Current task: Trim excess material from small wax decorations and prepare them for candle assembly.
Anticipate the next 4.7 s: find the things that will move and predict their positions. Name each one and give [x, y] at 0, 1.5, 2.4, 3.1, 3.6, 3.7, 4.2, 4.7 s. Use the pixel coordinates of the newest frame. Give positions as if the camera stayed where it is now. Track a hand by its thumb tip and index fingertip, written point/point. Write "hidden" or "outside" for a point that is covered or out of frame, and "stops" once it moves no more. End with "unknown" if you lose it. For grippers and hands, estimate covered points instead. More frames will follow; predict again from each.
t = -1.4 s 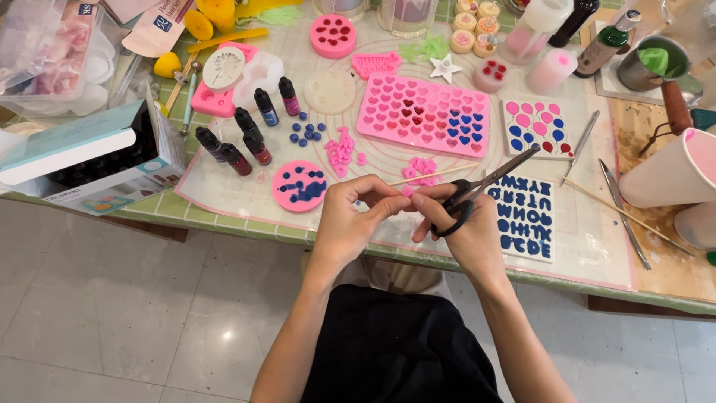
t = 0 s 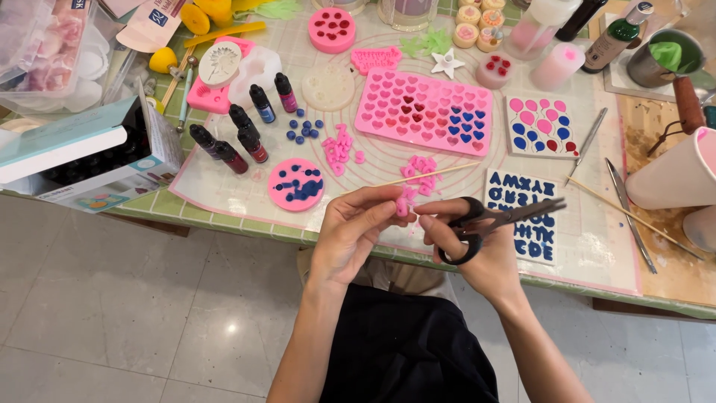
black-handled scissors: [492, 222] [492, 221] [518, 214] [665, 250] [610, 230] [587, 225] [541, 220] [539, 218]
silver metal needle tool: [590, 140] [590, 140] [590, 140] [531, 122] [482, 107] [446, 146] [377, 193] [379, 203]
small pink wax letter: [405, 203] [426, 197] [453, 203] [601, 213] [542, 203] [514, 199] [460, 198] [459, 195]
left hand: [387, 206]/[397, 191] [418, 206]/[419, 188] [449, 194]/[454, 186] [585, 130]/[583, 128] [482, 109]/[489, 105] [447, 150]/[446, 133] [391, 195]/[378, 185] [400, 203]/[384, 195]
right hand: [426, 219]/[421, 208] [431, 213]/[431, 203] [458, 210]/[455, 206] [610, 224]/[600, 214] [552, 211]/[545, 205] [527, 206]/[522, 200] [468, 205]/[467, 199] [466, 201]/[465, 196]

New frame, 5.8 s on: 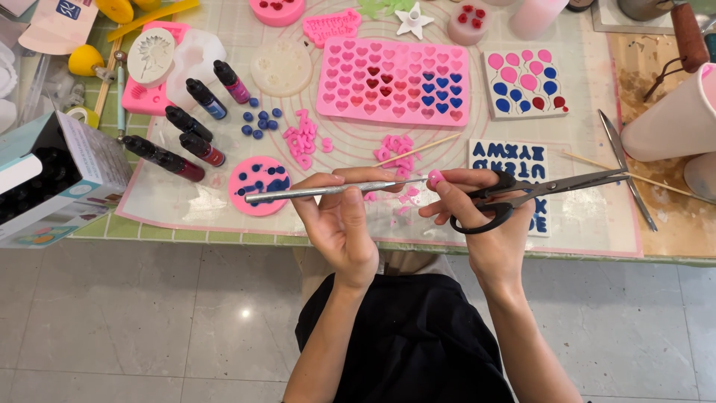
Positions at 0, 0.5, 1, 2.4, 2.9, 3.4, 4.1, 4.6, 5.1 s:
black-handled scissors: [524, 194] [525, 195] [525, 196] [512, 198] [516, 199] [510, 213] [496, 205] [437, 200] [432, 202]
silver metal needle tool: [331, 189] [336, 192] [329, 179] [456, 179] stops
small pink wax letter: [434, 178] [434, 179] [436, 181] [482, 196] [444, 197] [428, 193] [418, 194] [345, 183] [281, 139]
left hand: [353, 187]/[337, 177] [360, 192]/[342, 181] [337, 180]/[331, 164] [466, 195]/[477, 173] [434, 197]/[436, 193] [417, 187]/[423, 179] [402, 205]/[406, 173] [343, 190]/[340, 175] [272, 141]/[279, 132]
right hand: [442, 185]/[442, 177] [441, 186]/[440, 179] [440, 187]/[442, 181] [506, 198]/[493, 196] [460, 199]/[442, 204] [441, 202]/[431, 199] [435, 202]/[424, 197] [384, 212]/[375, 196] [388, 216]/[383, 205]

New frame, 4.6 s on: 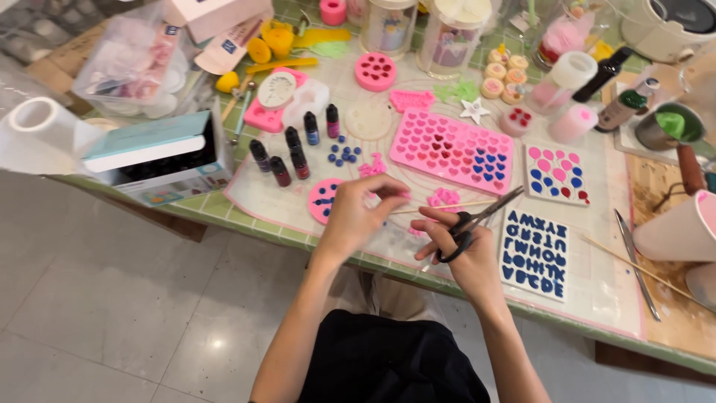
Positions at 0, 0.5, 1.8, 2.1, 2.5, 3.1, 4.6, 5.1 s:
black-handled scissors: [474, 222] [466, 214] [445, 230] [414, 226] [368, 233] stops
silver metal needle tool: [492, 209] [492, 209] [492, 209] [492, 209] [492, 209] [482, 236] [552, 225] [537, 227]
small pink wax letter: [405, 195] [354, 156] [380, 193] [419, 225] [394, 200] [407, 226] [443, 216] [445, 211]
left hand: [403, 199]/[403, 188] [347, 156]/[353, 151] [377, 198]/[378, 182] [415, 228]/[413, 213] [389, 203]/[386, 191] [404, 227]/[404, 218] [441, 221]/[442, 209] [444, 220]/[438, 203]
right hand: [431, 224]/[423, 213] [432, 229]/[426, 223] [464, 257]/[476, 237] [427, 249]/[454, 255] [470, 231]/[463, 214] [487, 246]/[479, 236] [517, 228]/[505, 224] [502, 220]/[503, 218]

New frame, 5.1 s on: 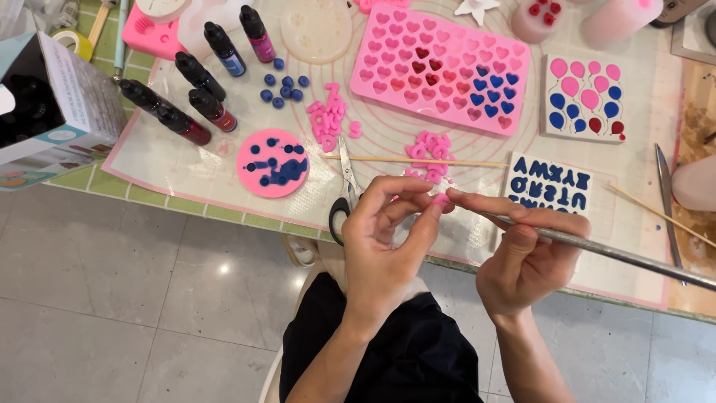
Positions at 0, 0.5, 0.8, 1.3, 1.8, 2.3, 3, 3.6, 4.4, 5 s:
silver metal needle tool: [587, 245] [586, 275] [588, 288] [589, 294] [586, 293] [586, 295] [589, 271] [593, 266] [599, 271] [594, 278]
small pink wax letter: [440, 200] [439, 200] [440, 200] [444, 201] [444, 198] [444, 198] [445, 194] [448, 191] stops
left hand: [437, 213]/[429, 187] [438, 212]/[428, 188] [439, 211]/[431, 190] [442, 210]/[434, 189] [442, 208]/[431, 186] [443, 209]/[432, 182] [445, 201]/[434, 174] [449, 200]/[437, 170] stops
right hand: [528, 226]/[529, 213] [502, 237]/[508, 222] [502, 240]/[508, 226] [501, 240]/[507, 226] [501, 233]/[506, 224] [498, 222]/[502, 217] [500, 214]/[502, 207] [498, 210]/[503, 203] [503, 219]/[505, 206] [500, 220]/[501, 207]

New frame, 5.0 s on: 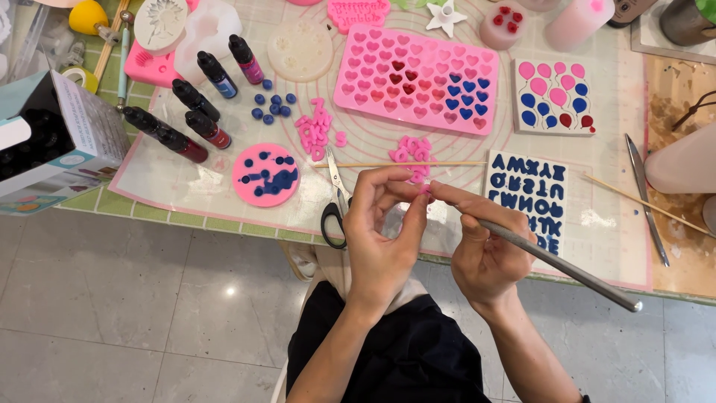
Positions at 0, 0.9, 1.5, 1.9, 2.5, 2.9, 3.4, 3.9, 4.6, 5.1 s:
silver metal needle tool: [543, 254] [527, 261] [531, 262] [531, 262] [535, 256] [530, 251] [617, 242] [508, 186] [513, 180] [491, 173]
small pink wax letter: [424, 189] [423, 189] [425, 192] [427, 192] [425, 192] [426, 191] [422, 191] [439, 191] [439, 200] [370, 122]
left hand: [426, 198]/[409, 173] [425, 197]/[409, 173] [428, 197]/[411, 172] [427, 199]/[411, 173] [427, 196]/[411, 173] [427, 197]/[411, 173] [419, 193]/[400, 168] [432, 200]/[414, 180] [444, 211]/[438, 189] [373, 127]/[375, 121]
right hand: [470, 214]/[472, 203] [463, 210]/[468, 208] [470, 207]/[472, 207] [466, 207]/[473, 204] [470, 208]/[471, 204] [463, 203]/[465, 201] [536, 212]/[532, 198] [451, 196]/[439, 183] [461, 197]/[439, 203] [462, 195]/[442, 188]

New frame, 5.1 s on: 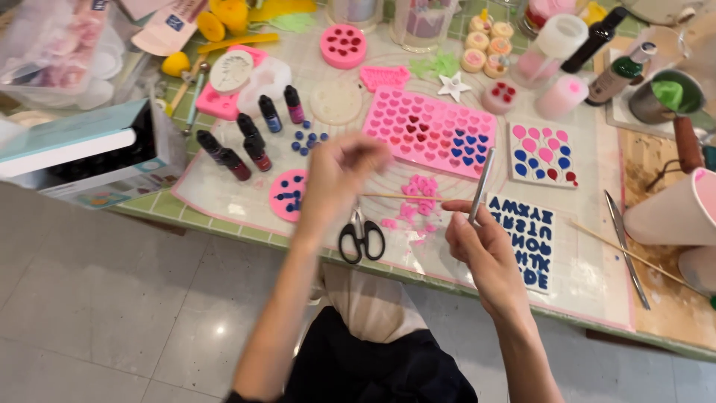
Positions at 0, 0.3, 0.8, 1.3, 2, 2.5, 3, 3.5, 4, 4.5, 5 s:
black-handled scissors: [360, 226] [360, 226] [360, 226] [360, 226] [360, 226] [360, 226] [377, 220] [441, 238] [479, 218] [446, 247] [445, 244]
silver metal needle tool: [479, 196] [453, 199] [452, 202] [477, 192] [583, 219] [565, 225] [573, 235] stops
small pink wax letter: [384, 154] [341, 128] [344, 138] hidden hidden hidden hidden hidden hidden hidden hidden
small pink wax letter: hidden hidden hidden hidden hidden hidden [416, 203] [416, 203] [412, 203] [441, 196] [447, 203]
left hand: [387, 159]/[388, 154] [336, 125]/[340, 118] [328, 132]/[342, 127] [328, 130]/[338, 123] [362, 191]/[360, 181] [363, 207]/[351, 201] [380, 207]/[363, 180] [387, 192]/[384, 175] [408, 212]/[405, 197] [428, 198]/[432, 196] [435, 204]/[438, 205]
right hand: [457, 218]/[440, 212] [462, 221]/[440, 214] [460, 227]/[439, 215] [477, 210]/[470, 194] [587, 236]/[594, 226] [568, 240]/[582, 231] [374, 252]/[387, 244] [429, 247]/[434, 242] [459, 239]/[458, 235] [458, 273]/[422, 269] [446, 270]/[430, 270]

